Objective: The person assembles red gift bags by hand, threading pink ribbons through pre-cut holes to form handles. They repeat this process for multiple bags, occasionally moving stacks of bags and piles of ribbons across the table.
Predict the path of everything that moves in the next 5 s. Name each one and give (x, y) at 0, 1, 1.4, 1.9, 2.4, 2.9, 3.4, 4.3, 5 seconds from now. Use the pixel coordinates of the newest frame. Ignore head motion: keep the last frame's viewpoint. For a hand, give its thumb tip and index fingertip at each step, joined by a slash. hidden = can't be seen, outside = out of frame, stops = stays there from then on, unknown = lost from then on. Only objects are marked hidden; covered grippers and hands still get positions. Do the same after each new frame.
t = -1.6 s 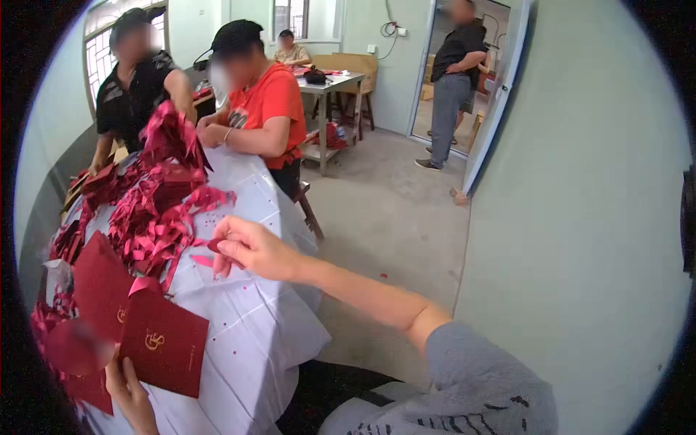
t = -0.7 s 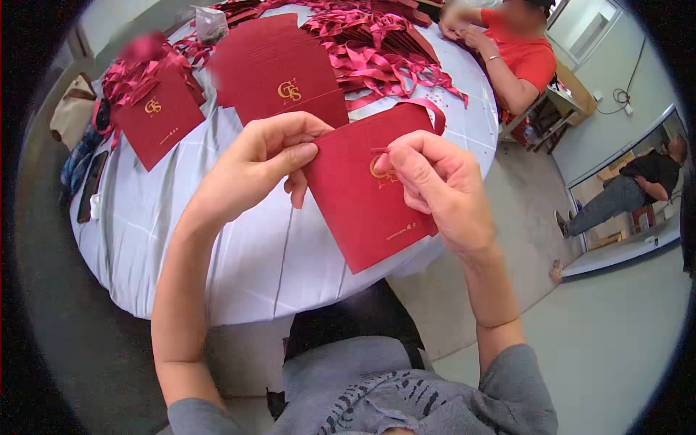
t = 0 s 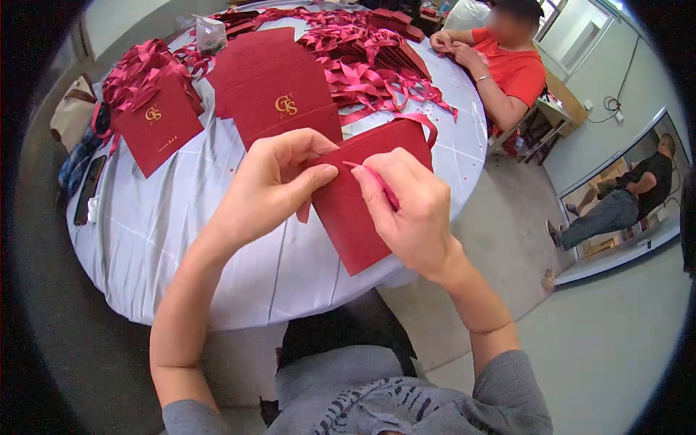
red gift bag with gold logo: (353, 207) (414, 173) (363, 225) (392, 197) (395, 199) (398, 191) (397, 191) (400, 181) (392, 182)
pink satin ribbon: (383, 187) (448, 225) (467, 196) (391, 223) (377, 225) (363, 186) (354, 200) (406, 208) (444, 219)
left hand: (336, 170)/(340, 159) (336, 181)/(348, 163) (340, 181)/(353, 162) (332, 188)/(338, 159) (350, 184)/(357, 161) (360, 190)/(378, 160) (358, 189)/(369, 169) (359, 155)/(363, 149) (384, 145)/(390, 129)
right hand: (363, 173)/(373, 172) (365, 187)/(376, 184) (367, 186)/(395, 160) (341, 157)/(339, 149) (359, 161)/(359, 159) (320, 88)/(326, 97) (292, 39)/(292, 53) (452, 244)/(453, 237) (540, 242)/(521, 232)

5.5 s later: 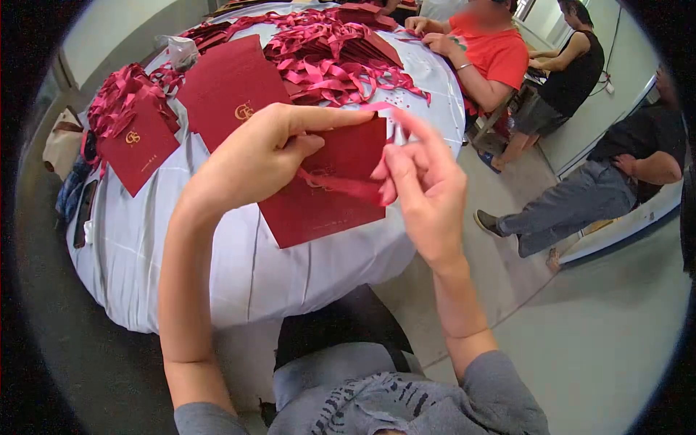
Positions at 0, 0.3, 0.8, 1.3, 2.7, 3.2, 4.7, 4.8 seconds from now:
red gift bag with gold logo: (324, 187) (335, 217) (344, 226) (344, 212) (377, 173) (357, 194) (376, 189) (380, 181)
pink satin ribbon: (350, 188) (366, 216) (372, 249) (367, 254) (367, 244) (358, 241) (365, 101) (371, 99)
left hand: (322, 147)/(365, 115) (318, 169)/(352, 129) (337, 177)/(353, 155) (341, 179)/(354, 163) (363, 185)/(380, 164) (348, 169)/(371, 134) (360, 171)/(359, 161) (368, 176)/(362, 162)
right hand: (390, 152)/(388, 119) (410, 148)/(400, 132) (400, 186)/(397, 170) (385, 188)/(394, 187) (375, 173)/(382, 178) (370, 163)/(391, 146) (391, 37)/(390, 59) (394, 35)/(390, 54)

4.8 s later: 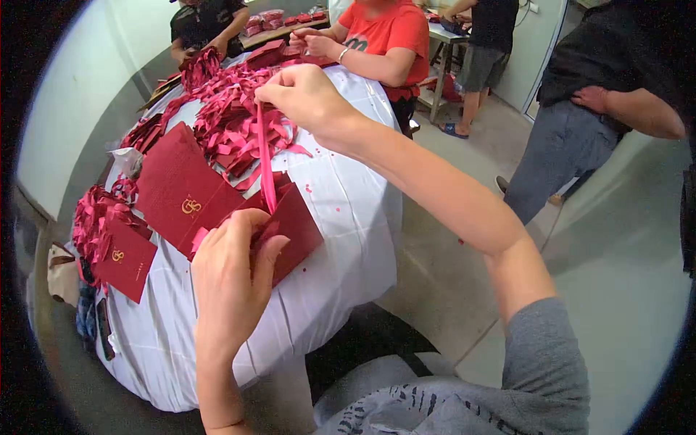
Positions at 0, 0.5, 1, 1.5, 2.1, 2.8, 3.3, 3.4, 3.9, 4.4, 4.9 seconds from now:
red gift bag with gold logo: (285, 234) (290, 238) (288, 237) (279, 237) (283, 241) (282, 252) (272, 273) (271, 276) (260, 284) (239, 295) (256, 304)
pink satin ribbon: (265, 158) (244, 180) (258, 185) (255, 201) (242, 177) (247, 143) (239, 248) (236, 253) (221, 260) (197, 277) (212, 284)
left hand: (274, 234)/(262, 226) (271, 230)/(263, 228) (274, 229)/(261, 232) (275, 232)/(260, 231) (273, 231)/(259, 233) (267, 232)/(257, 231) (201, 269)/(226, 279) (201, 254)/(231, 254) (193, 243)/(205, 233) (162, 256)/(169, 243) (165, 267)/(171, 257)
right hand: (258, 91)/(263, 109) (256, 205)/(249, 195) (246, 169)/(246, 171) (315, 176)/(309, 211) (248, 182)/(239, 184) (260, 149)/(255, 178) (252, 151)/(256, 171) (247, 156)/(255, 176) (234, 173)/(243, 193) (205, 193)/(212, 208) (217, 221)/(218, 232)

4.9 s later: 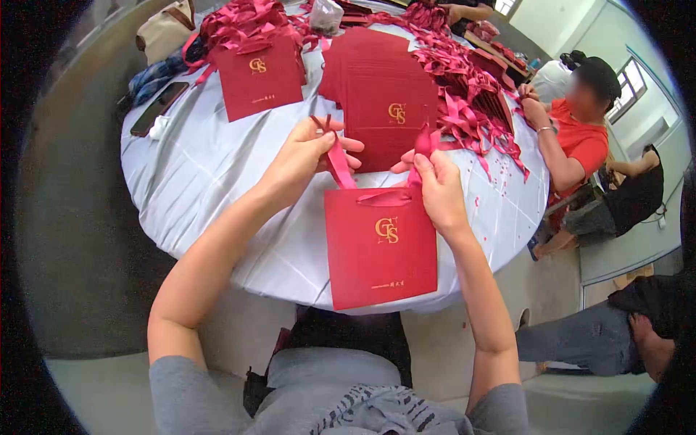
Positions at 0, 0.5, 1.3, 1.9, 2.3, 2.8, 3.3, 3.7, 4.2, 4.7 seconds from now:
red gift bag with gold logo: (382, 246) (376, 247) (378, 248) (299, 136) (269, 86) stops
pink satin ribbon: (383, 198) (382, 197) (389, 198) (295, 68) (267, 39) (302, 44) hidden hidden hidden hidden
red gift bag with gold logo: (391, 117) (391, 117) (391, 117) (391, 117) (391, 117) (397, 134) (433, 174) (434, 168) (397, 141) (408, 154)
pink satin ribbon: hidden hidden hidden hidden hidden hidden hidden hidden (487, 155) (499, 168)
left hand: (333, 129)/(341, 127) (323, 134)/(333, 139) (372, 185)/(348, 157) (256, 62)/(247, 40) (249, 48)/(221, 21) (381, 116)/(393, 84) (426, 154)/(467, 140) (428, 148)/(443, 135) (375, 103)/(376, 98) (388, 117)/(393, 108)
right hand: (419, 153)/(406, 160) (418, 159)/(407, 167) (421, 162)/(416, 170) (454, 149)/(425, 145) (440, 154)/(433, 149) (431, 169)/(447, 143) (469, 163)/(480, 131) (468, 164)/(478, 146) (502, 153)/(505, 152) (507, 191)/(510, 187)

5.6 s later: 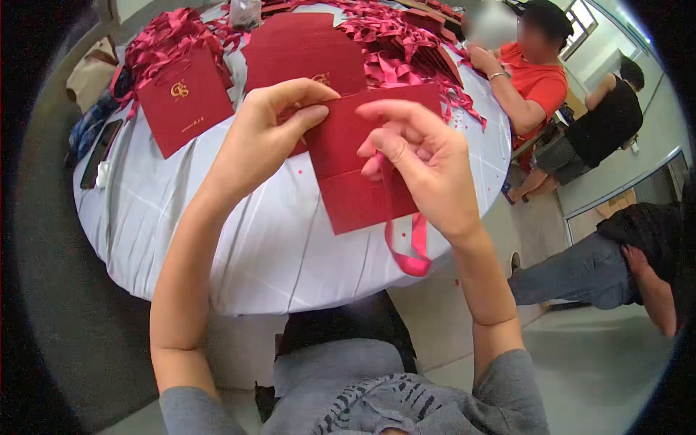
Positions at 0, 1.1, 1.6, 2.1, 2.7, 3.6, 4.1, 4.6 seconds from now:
red gift bag with gold logo: (359, 161) (399, 150) (446, 128) (446, 132) (418, 187) (425, 182) (432, 181) (426, 176)
pink satin ribbon: (405, 245) (404, 255) (455, 232) (465, 232) (415, 219) (411, 214) (391, 206) (412, 187)
left hand: (325, 111)/(332, 101) (359, 148)/(367, 127) (372, 156)/(398, 143) (357, 152)/(391, 130) (367, 165)/(385, 142) (398, 169)/(397, 148) (395, 176)/(420, 155) (394, 163)/(399, 150)
right hand: (376, 134)/(369, 120) (382, 157)/(391, 158) (395, 166)/(406, 168) (401, 158)/(431, 136) (402, 154)/(401, 155) (390, 97)/(386, 103) (353, 45)/(345, 55) (396, 33)/(394, 51)

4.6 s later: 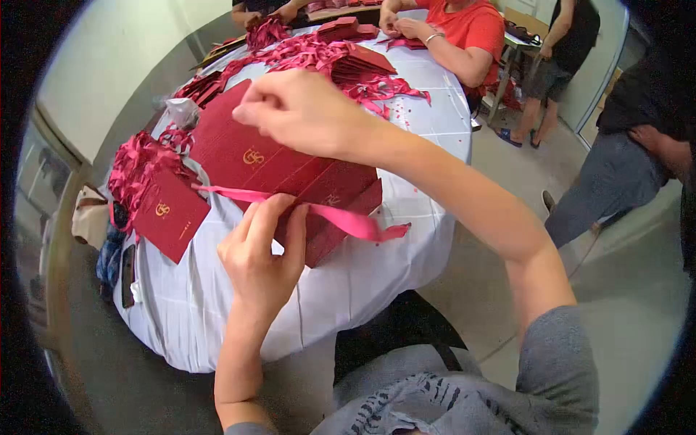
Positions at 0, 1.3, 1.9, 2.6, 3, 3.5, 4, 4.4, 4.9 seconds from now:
red gift bag with gold logo: (329, 204) (339, 197) (349, 188) (319, 210) (327, 212) (343, 202) (351, 193) (360, 196) (361, 199)
pink satin ribbon: (332, 215) (376, 200) (409, 205) (315, 242) (324, 252) (370, 250) (372, 245) (372, 226) (380, 231)
left hand: (298, 209)/(290, 200) (296, 198)/(286, 197) (328, 172)/(325, 156) (306, 184)/(312, 166) (316, 189)/(317, 170) (330, 189)/(331, 166) (339, 188)/(341, 168) (339, 189)/(346, 165) (338, 190)/(330, 167)
right hand: (237, 115)/(256, 120) (459, 203)/(465, 193) (527, 202)/(504, 192) (340, 192)/(343, 201) (345, 190)/(354, 204) (350, 181)/(361, 188) (358, 182)/(370, 188) (356, 180)/(371, 178) (363, 181)/(360, 160)

